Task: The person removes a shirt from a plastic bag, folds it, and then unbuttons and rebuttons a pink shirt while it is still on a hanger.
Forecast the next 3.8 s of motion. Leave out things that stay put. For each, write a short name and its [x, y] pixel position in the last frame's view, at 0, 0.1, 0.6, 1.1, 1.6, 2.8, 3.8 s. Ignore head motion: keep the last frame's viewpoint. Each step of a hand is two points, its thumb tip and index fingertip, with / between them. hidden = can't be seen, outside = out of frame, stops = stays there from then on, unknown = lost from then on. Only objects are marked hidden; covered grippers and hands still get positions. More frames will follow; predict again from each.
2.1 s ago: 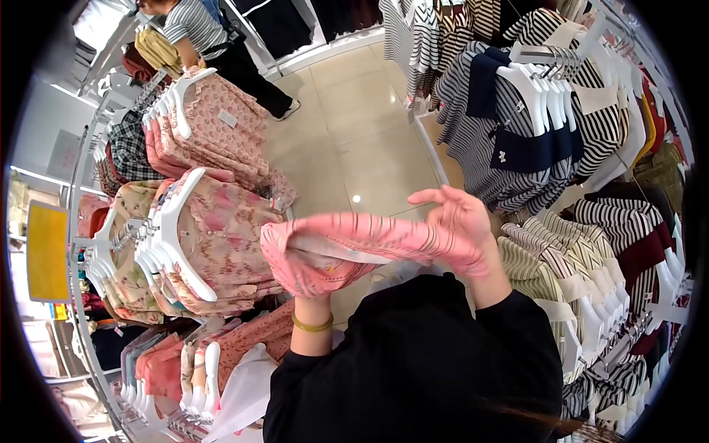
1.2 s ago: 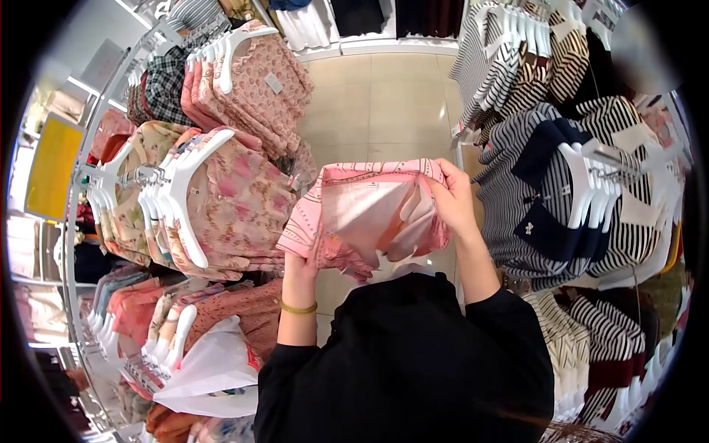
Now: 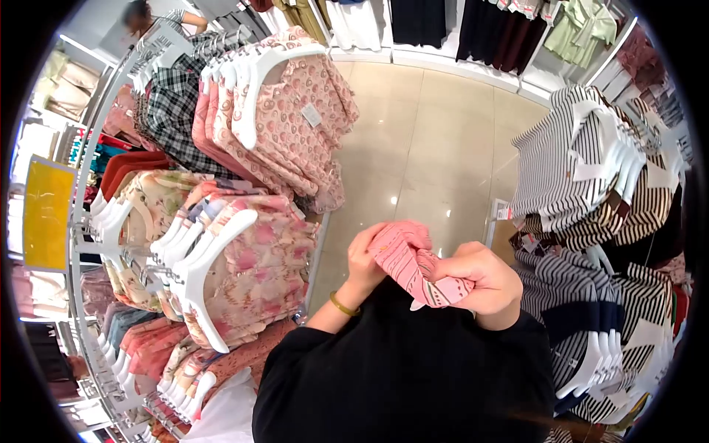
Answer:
pink patterned shirt: [412, 264] [402, 240] [368, 127] [362, 106] [332, 129] [264, 119] [294, 67]
white plastic hanger: [258, 68] [258, 68] [258, 68] [258, 68] [258, 68] [340, 29] [325, 41]
left hand: [403, 248]/[393, 231] [379, 229]/[367, 217] [332, 154]/[301, 157] [327, 155]/[303, 168] [338, 148]/[313, 146] [260, 137]/[253, 130] [279, 82]/[273, 72]
right hand: [441, 302]/[436, 296] [446, 269]/[441, 263] [426, 91]/[412, 73] [406, 68]/[390, 62] [323, 55]/[322, 55] [358, 35]/[354, 35] [343, 45]/[330, 48]

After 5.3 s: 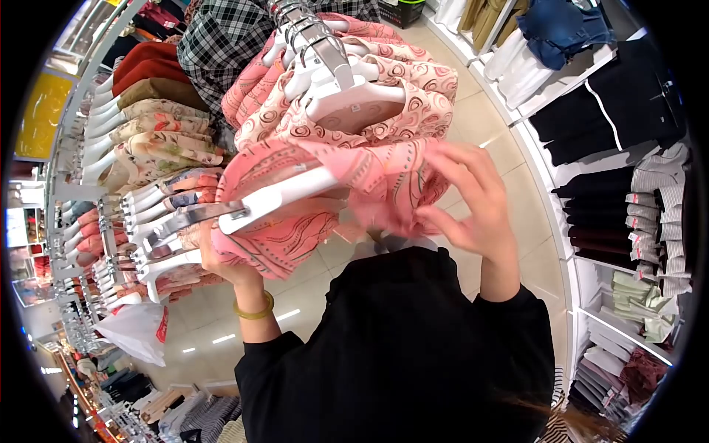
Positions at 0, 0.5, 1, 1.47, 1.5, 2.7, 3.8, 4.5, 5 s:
pink patterned shirt: [332, 199] [329, 219] [353, 181] [350, 168] [351, 167] [369, 154] [364, 175] stops
white plastic hanger: [257, 205] [346, 226] [364, 125] [356, 122] [356, 122] [362, 121] stops
left hand: [235, 217]/[222, 210] [291, 222]/[278, 208] [271, 198]/[259, 182] [275, 196]/[273, 187] [276, 196]/[274, 188] [350, 192]/[333, 193] [360, 211]/[359, 205] [350, 214]/[355, 203] [373, 220]/[372, 206]
right hand: [424, 203]/[432, 157] [414, 204]/[404, 179] [412, 157]/[410, 116] [412, 146]/[407, 119] [414, 145]/[409, 119] [406, 168]/[417, 156] [393, 210]/[396, 197] [413, 209]/[406, 200] [399, 222]/[402, 202]

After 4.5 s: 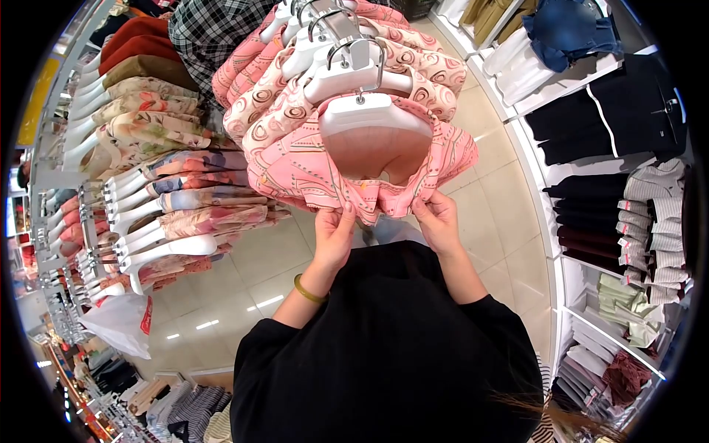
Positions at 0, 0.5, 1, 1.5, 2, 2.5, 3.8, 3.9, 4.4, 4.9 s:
pink patterned shirt: [363, 164] [367, 164] [367, 165] [351, 154] [360, 148] [377, 158] [369, 159] stops
left hand: [347, 205]/[353, 194] [373, 214]/[373, 198] [371, 215]/[378, 207] [367, 195]/[362, 177] [359, 197]/[355, 186] [371, 207]/[370, 173] [374, 213]/[377, 207] [373, 216]/[376, 211] stops
right hand: [415, 204]/[408, 193] [401, 217]/[406, 197] [388, 211]/[384, 196] [424, 177]/[427, 164] [403, 151]/[411, 151] [386, 168]/[373, 162] [397, 207]/[399, 202] [395, 209]/[397, 204] [388, 218]/[390, 215] [389, 220]/[389, 215]

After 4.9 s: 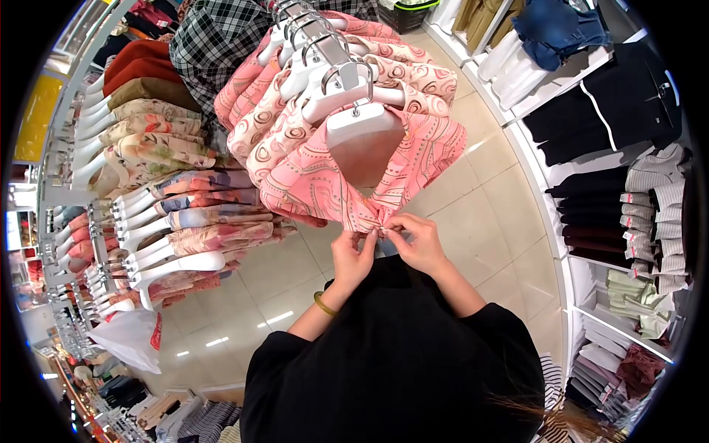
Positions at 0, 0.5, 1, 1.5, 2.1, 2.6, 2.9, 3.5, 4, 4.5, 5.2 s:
left hand: [374, 230]/[373, 225] [378, 233]/[376, 228] [376, 235]/[378, 228] [373, 236]/[373, 228] [365, 244]/[366, 237] [359, 249]/[357, 246] [359, 249]/[358, 243] [378, 238]/[373, 232] [378, 233]/[376, 230] [376, 237]/[373, 235] [369, 238]/[366, 235]
right hand: [389, 231]/[389, 226] [389, 231]/[389, 225] [394, 231]/[391, 226] [389, 230]/[384, 224] [374, 242]/[376, 231] [371, 248]/[379, 241] [371, 249]/[377, 244] [397, 228]/[400, 221] [403, 211]/[402, 201] [372, 207]/[375, 198] [375, 214]/[377, 210]

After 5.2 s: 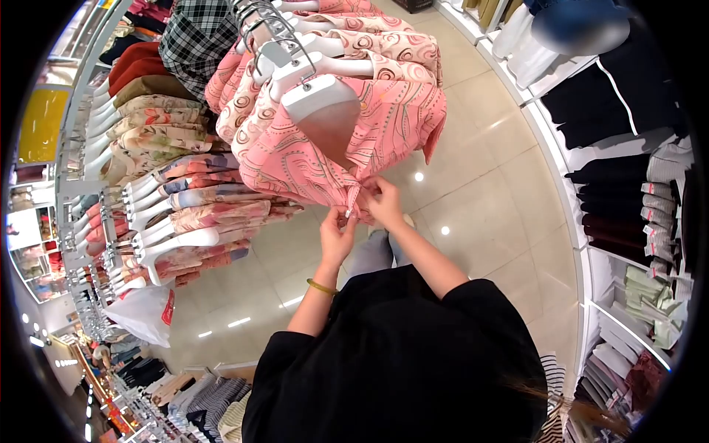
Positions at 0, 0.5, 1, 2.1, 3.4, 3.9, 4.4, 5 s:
pink patterned shirt: [341, 144] [349, 152] [347, 159] [344, 159] [341, 161] [338, 162] [339, 161] [343, 155]
left hand: [355, 215]/[353, 211] [375, 226]/[371, 225] [370, 241]/[372, 236] [360, 237]/[362, 231] [361, 243]/[357, 238] [352, 242]/[357, 242] [352, 249]/[354, 243] [368, 250]/[356, 231]
right hand: [363, 190]/[365, 186] [385, 227]/[387, 224] [382, 240]/[382, 233] [372, 240]/[369, 235] [367, 239]/[369, 229] [361, 245]/[363, 236] [366, 241]/[365, 226] [369, 239]/[371, 235]

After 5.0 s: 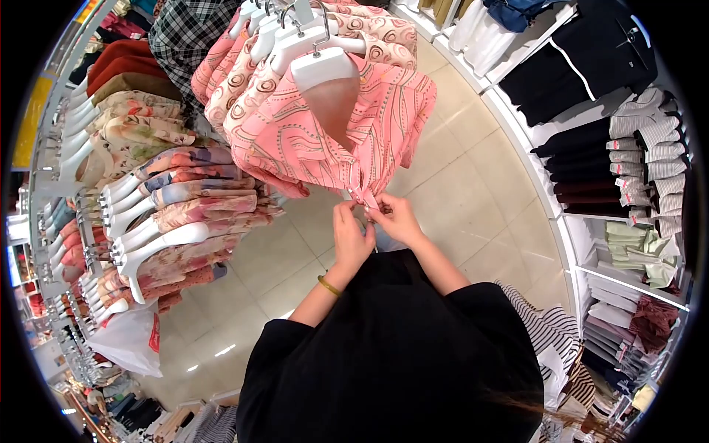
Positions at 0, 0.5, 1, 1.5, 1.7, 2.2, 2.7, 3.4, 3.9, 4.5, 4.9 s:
left hand: [369, 223]/[356, 204] [368, 203]/[361, 196] [356, 210]/[355, 208] [370, 231]/[371, 229] [372, 233]/[369, 231] [374, 228]/[371, 226] [375, 224]/[376, 219] [373, 225]/[373, 221] stops
right hand: [370, 210]/[370, 207] [380, 211]/[385, 209] [385, 223]/[384, 215] [389, 215]/[390, 210] [388, 215]/[391, 211] [383, 223]/[387, 217] [383, 221]/[384, 217] stops

